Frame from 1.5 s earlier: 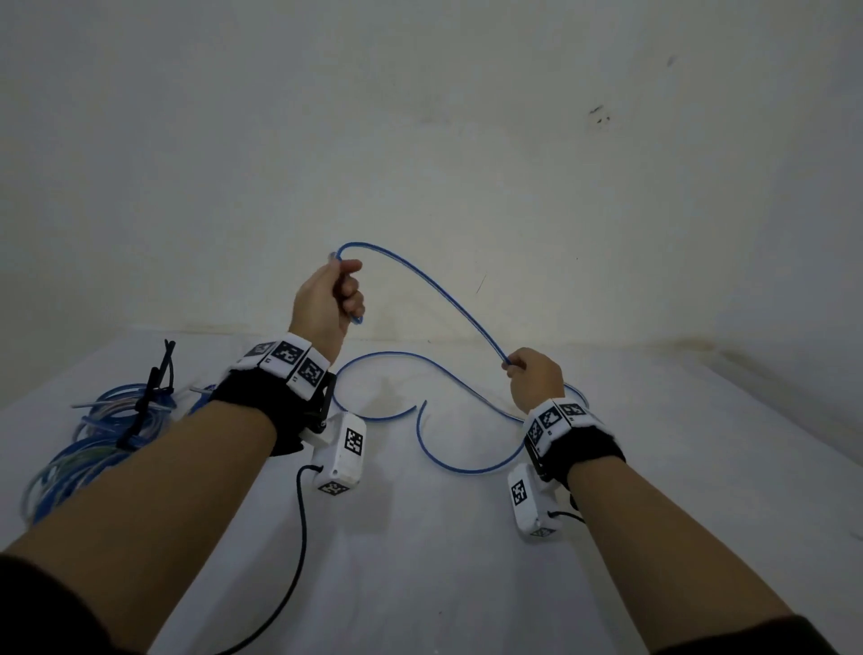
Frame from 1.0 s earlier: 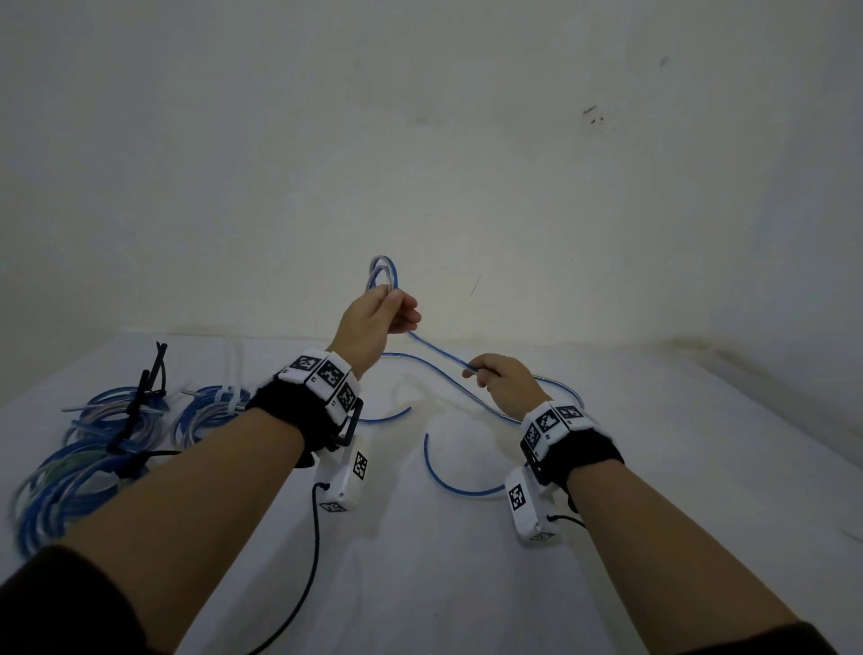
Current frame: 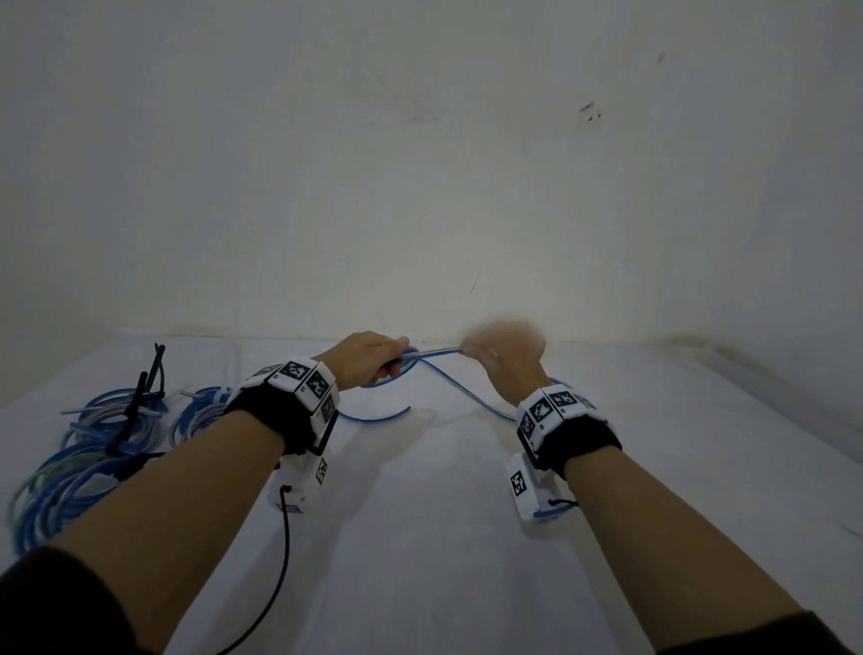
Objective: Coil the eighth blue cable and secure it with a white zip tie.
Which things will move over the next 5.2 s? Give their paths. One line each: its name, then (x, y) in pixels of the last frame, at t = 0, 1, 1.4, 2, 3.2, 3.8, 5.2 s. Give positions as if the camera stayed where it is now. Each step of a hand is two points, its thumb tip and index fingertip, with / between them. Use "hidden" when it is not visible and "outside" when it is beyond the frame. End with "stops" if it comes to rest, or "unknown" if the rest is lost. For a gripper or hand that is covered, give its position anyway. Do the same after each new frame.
blue cable: (411, 355) (373, 283) (354, 285) (399, 352) (412, 356) (418, 368) (454, 306)
left hand: (406, 337)/(395, 378) (331, 261)/(346, 277) (320, 267)/(336, 278) (395, 300)/(408, 314) (408, 307)/(404, 347) (421, 303)/(405, 333) (381, 322)/(395, 328)
right hand: (466, 340)/(458, 345) (467, 372)/(463, 376) (476, 373)/(468, 365) (433, 344)/(423, 355) (456, 325)/(451, 308) (435, 319)/(431, 347) (486, 302)/(468, 302)

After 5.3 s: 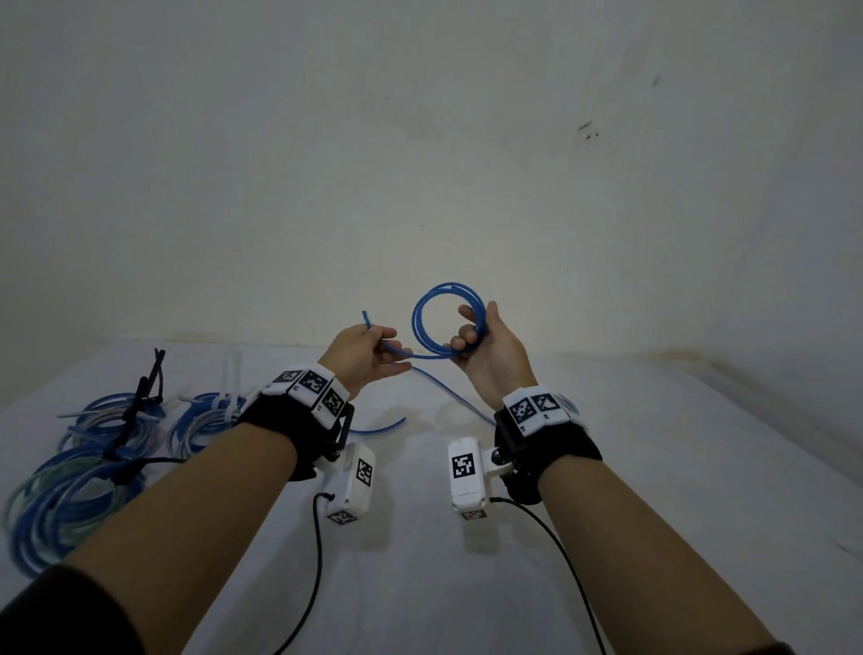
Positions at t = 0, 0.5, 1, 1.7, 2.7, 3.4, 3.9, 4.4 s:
blue cable: (446, 320) (424, 354) (440, 377) (554, 388) (790, 473) (763, 466) (613, 403) (463, 380)
white zip tie: hidden hidden hidden hidden hidden hidden (676, 376) (490, 359)
left hand: (381, 330)/(395, 336) (393, 311)/(411, 307) (422, 342)/(437, 362) (549, 338)/(557, 370) (774, 423)/(778, 450) (751, 417)/(756, 445) (597, 362)/(604, 387) (453, 340)/(460, 363)
right hand: (486, 309)/(461, 313) (448, 337)/(433, 333) (454, 332)/(442, 350) (570, 344)/(567, 350) outside outside (665, 405)/(661, 403) (484, 369)/(488, 362)

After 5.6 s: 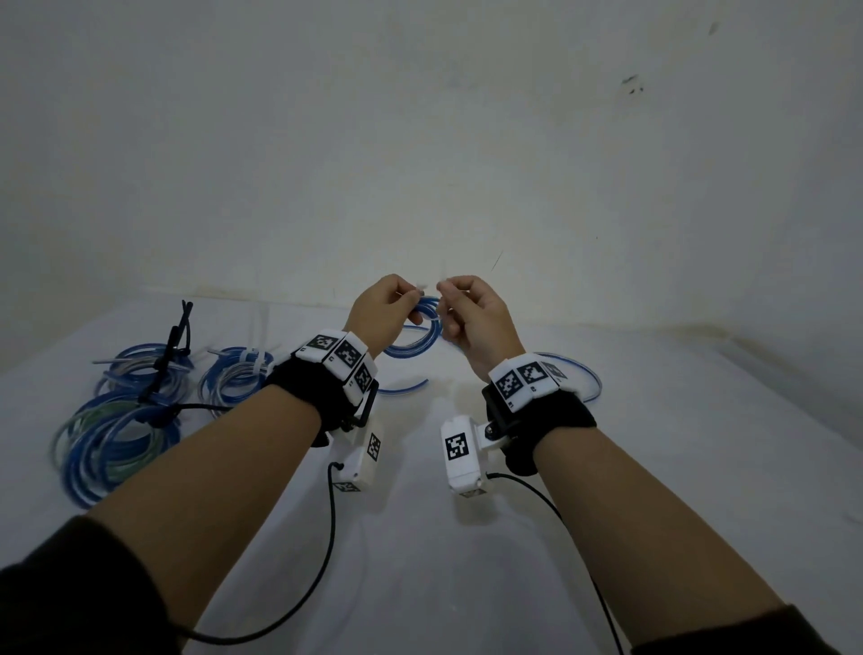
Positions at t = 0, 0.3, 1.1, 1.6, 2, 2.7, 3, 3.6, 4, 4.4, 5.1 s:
blue cable: (414, 330) (417, 331) (425, 332) (430, 330) (429, 333) (433, 341) (438, 360) (449, 366) (438, 356) (447, 359) (404, 328)
white zip tie: (429, 289) (429, 292) (437, 296) (439, 296) (439, 297) (448, 314) (461, 322) (469, 318) (451, 316) (460, 316) (420, 295)
left hand: (415, 290)/(418, 299) (419, 284)/(417, 296) (428, 290)/(426, 302) (426, 291)/(426, 298) (424, 292)/(428, 295) (433, 302)/(434, 308) (444, 318)/(450, 324) (453, 314)/(455, 326) (438, 304)/(441, 315) (449, 310)/(449, 317) (394, 300)/(414, 294)
right hand: (444, 289)/(443, 289) (442, 307)/(444, 313) (450, 313)/(456, 320) (447, 299)/(450, 316) (449, 307)/(455, 321) (448, 297)/(447, 300) (473, 298)/(469, 300) (487, 300)/(482, 307) (453, 299)/(452, 309) (457, 304)/(460, 311) (417, 303)/(419, 302)

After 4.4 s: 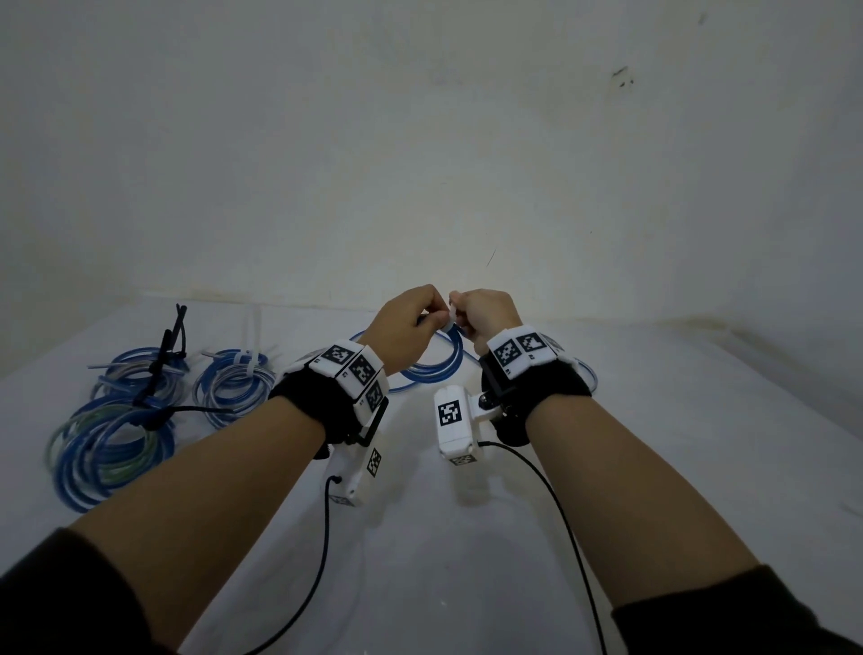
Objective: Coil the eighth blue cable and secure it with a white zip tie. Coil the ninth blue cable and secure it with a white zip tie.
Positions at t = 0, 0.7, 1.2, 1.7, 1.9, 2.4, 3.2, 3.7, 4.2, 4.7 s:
blue cable: (436, 357) (389, 327) (299, 323) (200, 402) (221, 403) (217, 371) stops
white zip tie: (450, 313) (409, 293) (321, 258) (241, 339) (247, 343) (249, 332) stops
blue cable: (471, 357) (471, 357) (471, 357) (471, 357) (471, 357) (471, 357) (422, 291) (443, 364) (451, 357) (463, 273)
left hand: (439, 308)/(440, 315) (383, 298)/(403, 292) (299, 290)/(301, 281) (190, 277)/(197, 275) (229, 263)/(237, 260) (388, 309)/(391, 314) (420, 301)/(426, 304) (369, 283)/(333, 277) (390, 277)/(401, 291) (373, 274)/(392, 279)
right hand: (448, 301)/(451, 308) (407, 301)/(410, 300) (348, 285)/(333, 294) (263, 381)/(260, 390) (270, 377)/(276, 388) (421, 401)/(401, 384) (435, 340)/(431, 316) (437, 312)/(416, 311) (451, 311)/(448, 305) (496, 300)/(503, 307)

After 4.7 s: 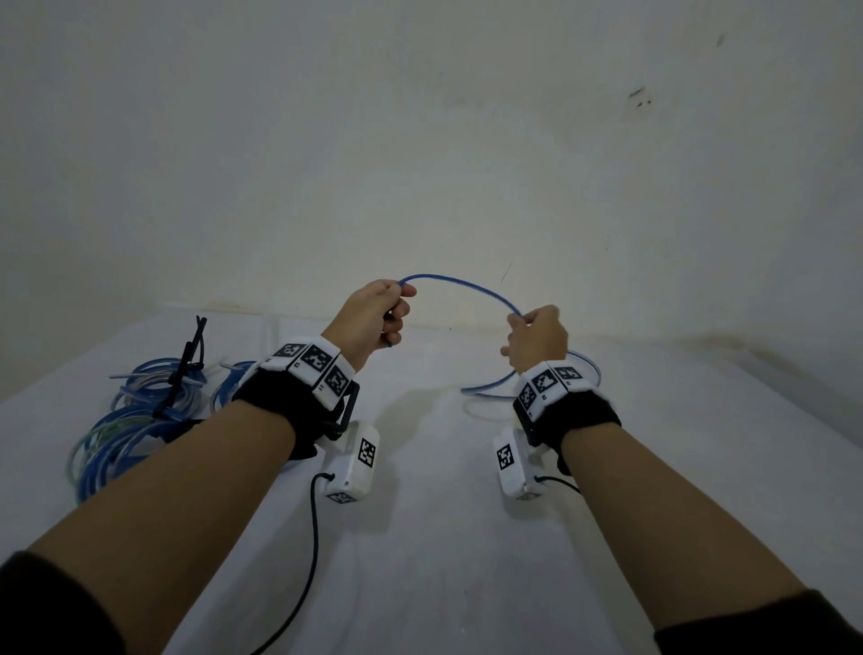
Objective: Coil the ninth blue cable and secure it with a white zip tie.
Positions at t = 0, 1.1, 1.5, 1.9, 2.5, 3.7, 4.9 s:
blue cable: (485, 290) (499, 283) (479, 310) (455, 338) (469, 328) (481, 265) (469, 299)
left hand: (394, 290)/(413, 294) (382, 278)/(400, 279) (395, 264)/(408, 266) (413, 286)/(433, 296) (435, 323)/(446, 357) (398, 275)/(433, 290) (382, 255)/(401, 262)
right hand: (514, 316)/(521, 323) (530, 325)/(534, 340) (489, 338)/(506, 359) (461, 357)/(466, 355) (464, 326)/(471, 323) (528, 318)/(516, 318) (499, 361)/(506, 374)

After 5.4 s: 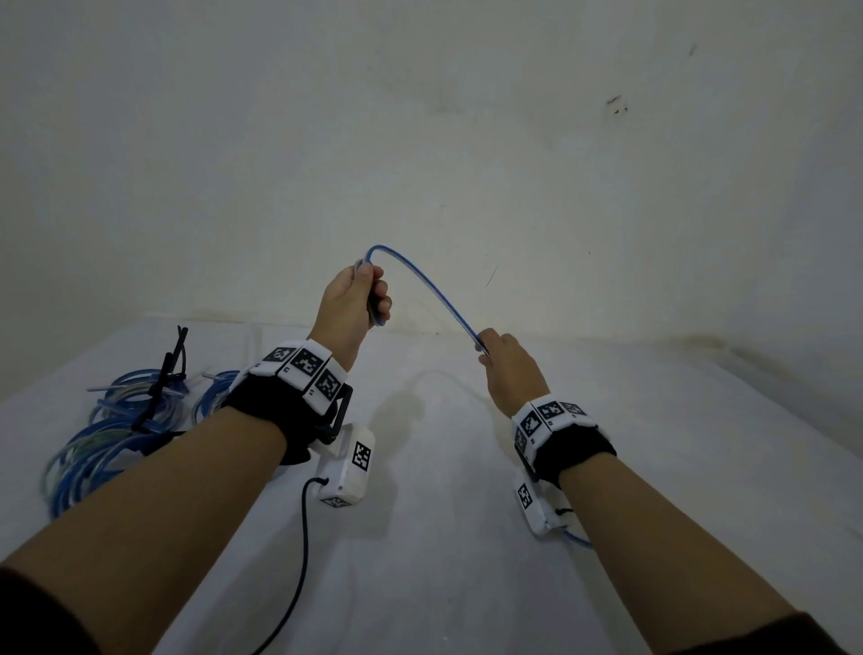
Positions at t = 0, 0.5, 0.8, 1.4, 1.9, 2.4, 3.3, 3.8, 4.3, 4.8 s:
blue cable: (429, 284) (395, 369) (414, 354) (416, 346) (420, 338) (422, 303) (396, 309) (422, 358) (430, 354) (431, 370)
left hand: (366, 263)/(380, 276) (399, 286)/(408, 304) (418, 346)/(416, 372) (410, 319)/(398, 342) (418, 310)/(403, 339) (372, 268)/(367, 299) (332, 269)/(345, 279) (416, 315)/(428, 332) (420, 312)/(426, 340) (432, 317)/(436, 351)
right hand: (491, 356)/(478, 345) (447, 381)/(427, 370) (441, 360)/(440, 363) (470, 346)/(467, 374) (488, 324)/(488, 335) (496, 354)/(489, 353) (478, 383)/(464, 387) (456, 329)/(451, 340) (471, 331)/(465, 324) (448, 327)/(430, 325)

